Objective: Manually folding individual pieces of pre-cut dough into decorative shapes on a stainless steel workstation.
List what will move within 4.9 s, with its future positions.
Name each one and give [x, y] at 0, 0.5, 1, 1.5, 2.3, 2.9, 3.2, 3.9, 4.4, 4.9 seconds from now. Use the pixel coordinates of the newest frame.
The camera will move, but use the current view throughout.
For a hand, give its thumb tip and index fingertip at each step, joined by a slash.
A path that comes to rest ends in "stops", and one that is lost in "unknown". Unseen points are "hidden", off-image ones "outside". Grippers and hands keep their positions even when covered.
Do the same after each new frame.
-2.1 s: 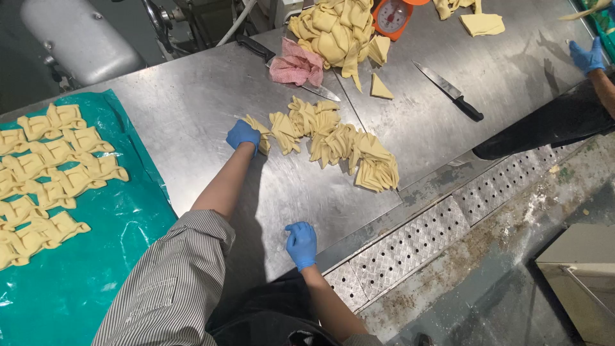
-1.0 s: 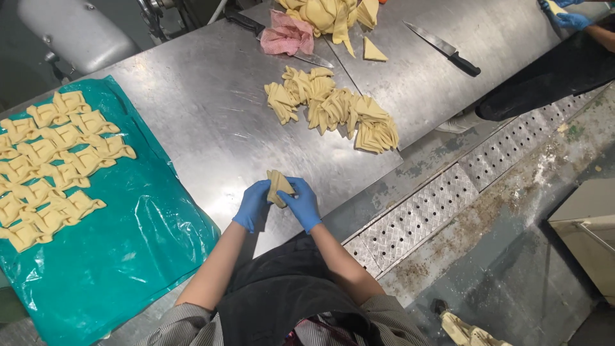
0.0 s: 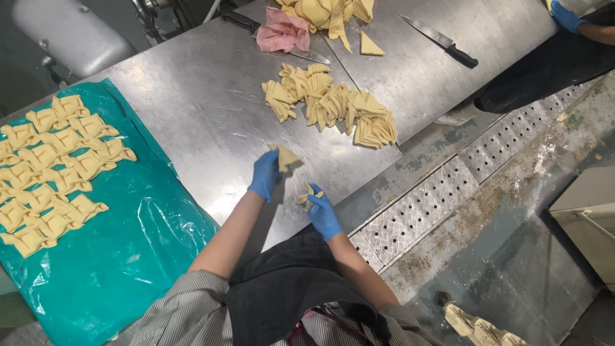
folded dough piece: [308, 197] [294, 190] [275, 187] [276, 189] [276, 197] stops
left hand: [275, 150]/[281, 151] [276, 185]/[285, 190] [273, 189]/[274, 188] [272, 189]/[272, 188] [274, 192]/[267, 190] [274, 190]/[270, 182] [274, 189]/[272, 183] [269, 205]/[272, 203] [268, 209]/[273, 206] [271, 215]/[272, 207]
right hand: [311, 196]/[308, 183] [290, 192]/[297, 176] [281, 189]/[283, 184] [287, 191]/[286, 189] [278, 191]/[282, 188] [280, 189]/[283, 183] [285, 190]/[284, 181] [280, 206]/[276, 193] [283, 208]/[279, 201] [279, 217]/[278, 208]

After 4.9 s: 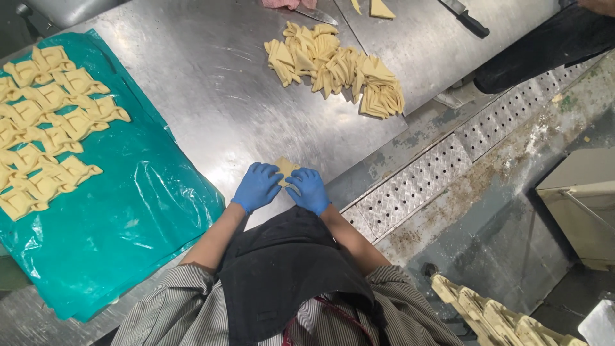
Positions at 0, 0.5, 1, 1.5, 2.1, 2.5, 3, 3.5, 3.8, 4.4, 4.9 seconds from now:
folded dough piece: [285, 170] [284, 167] [281, 167] [285, 169] [273, 164] [146, 168] [78, 174] [85, 153] stops
folded dough piece: hidden hidden hidden hidden hidden hidden hidden hidden [278, 62] [278, 60] [291, 119]
left hand: [280, 187]/[281, 178] [284, 187]/[284, 182] [280, 157]/[278, 154] [284, 158]/[279, 154] [268, 164]/[269, 161] [149, 198]/[149, 191] [106, 253]/[107, 244] [201, 177]/[192, 167] [258, 172]/[252, 156] [261, 175]/[255, 160] [257, 169]/[252, 158]
right hand: [287, 188]/[287, 180] [287, 186]/[287, 178] [286, 160]/[287, 156] [286, 172]/[294, 152] [285, 164]/[277, 154] [157, 157]/[154, 152] [97, 164]/[89, 148] [226, 104]/[225, 96] [279, 73]/[284, 58] [278, 62]/[285, 56] [302, 115]/[299, 113]

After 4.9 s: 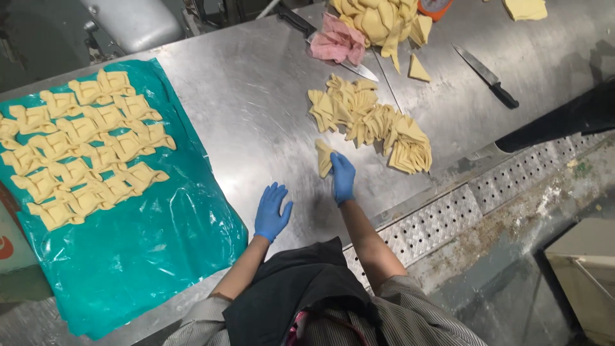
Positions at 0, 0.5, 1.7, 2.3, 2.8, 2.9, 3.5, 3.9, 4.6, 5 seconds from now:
folded dough piece: [324, 157] [305, 194] [309, 199] [312, 199] [312, 203] [314, 203] [311, 196] [312, 203] [311, 201] [288, 186]
left hand: [290, 203]/[286, 191] [309, 198]/[304, 192] [301, 205]/[306, 202] [302, 198]/[300, 195] [301, 202]/[304, 199] [300, 209]/[305, 207] [310, 204]/[309, 202] [306, 194]/[307, 191] [305, 194]/[304, 190] [282, 184]/[282, 181]
right hand: [335, 154]/[332, 151] [312, 198]/[309, 193] [314, 208]/[310, 204] [314, 210]/[309, 203] [314, 210]/[316, 202] [312, 219]/[313, 212] [312, 206]/[313, 195] [312, 193]/[312, 188] [302, 211]/[312, 185] [295, 182]/[291, 174]

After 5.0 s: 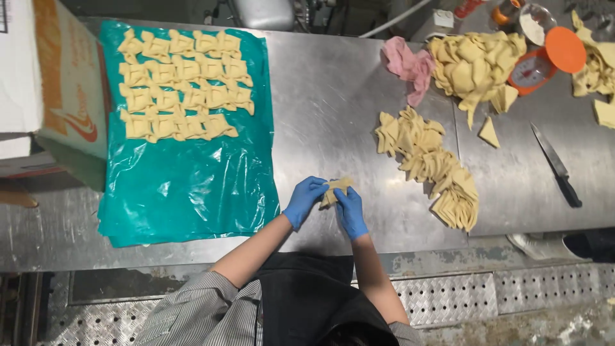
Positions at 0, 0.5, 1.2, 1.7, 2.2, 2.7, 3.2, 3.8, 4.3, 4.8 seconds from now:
folded dough piece: [334, 191] [237, 119] [231, 114] stops
folded dough piece: hidden hidden hidden [376, 118] [378, 126] [356, 175] [325, 191] [320, 195] [317, 198] [321, 202]
left hand: [326, 188]/[327, 186] [301, 198]/[300, 197] [306, 202]/[303, 195] [302, 198]/[298, 200] [302, 199]/[299, 199] [305, 197]/[301, 198] [325, 198]/[323, 193] [323, 195]/[319, 192] [311, 191]/[312, 189] [312, 197]/[310, 191]
right hand: [337, 191]/[336, 183] [240, 123]/[237, 110] [243, 125]/[253, 113] [370, 126]/[384, 116] [377, 124]/[383, 125] [370, 175]/[368, 173] [328, 199]/[327, 194] [326, 199]/[322, 197] [328, 201]/[322, 199] [329, 208]/[335, 201]

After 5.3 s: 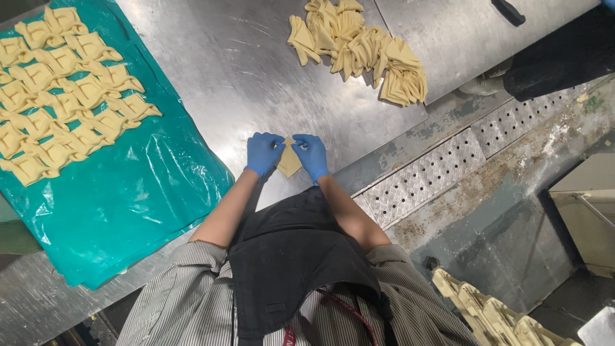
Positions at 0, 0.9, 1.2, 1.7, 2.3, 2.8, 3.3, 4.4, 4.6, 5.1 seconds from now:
folded dough piece: [288, 159] [288, 157] [288, 155] [287, 154] [291, 158] [291, 155] [298, 159] [68, 198] [68, 201] [61, 201]
left hand: [283, 146]/[282, 141] [280, 173]/[286, 167] [281, 174]/[284, 168] [287, 169]/[285, 164] [286, 151]/[288, 147] [288, 161]/[286, 143] [292, 153]/[292, 147] [44, 198]/[49, 196] [44, 201]/[49, 198] [40, 200]/[37, 194]
right hand: [294, 146]/[295, 137] [300, 172]/[287, 165] [294, 175]/[291, 168] [293, 168]/[294, 163] [293, 156]/[292, 146] [286, 168]/[291, 141] [319, 138]/[319, 128] [308, 150]/[307, 144] stops

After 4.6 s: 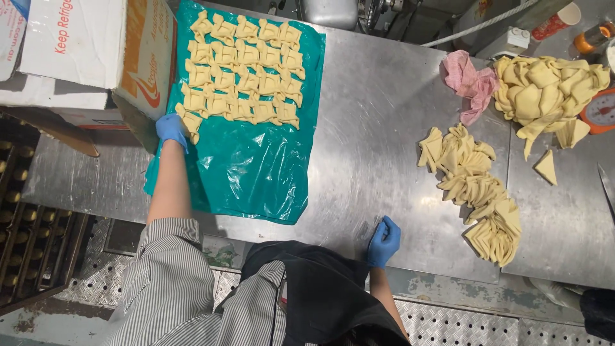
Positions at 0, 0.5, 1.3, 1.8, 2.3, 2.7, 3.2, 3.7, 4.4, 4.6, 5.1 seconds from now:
slit triangular dough piece: hidden hidden hidden hidden [441, 144] [434, 139] [438, 142] [416, 189] [367, 206] [365, 205] [353, 206]
triangular dough piece: hidden hidden hidden hidden hidden hidden [439, 146] [420, 194] [371, 214] [372, 214] [390, 219]
left hand: [177, 112]/[180, 112] [177, 110]/[179, 105] [178, 113]/[180, 107] [228, 116]/[217, 101] [355, 214]/[347, 213] [351, 210]/[344, 209] [352, 212]/[347, 210] [355, 210]/[352, 206] [358, 207]/[356, 202] [362, 205]/[357, 209] [346, 209]/[349, 203]
right hand: [383, 223]/[386, 217] [383, 224]/[386, 218] [381, 224]/[383, 219] [380, 218]/[384, 213] [428, 158]/[441, 150] [421, 147]/[430, 141] [437, 145]/[443, 143] [428, 199]/[431, 196] [381, 221]/[381, 215] [379, 221]/[380, 216] [402, 230]/[401, 224]

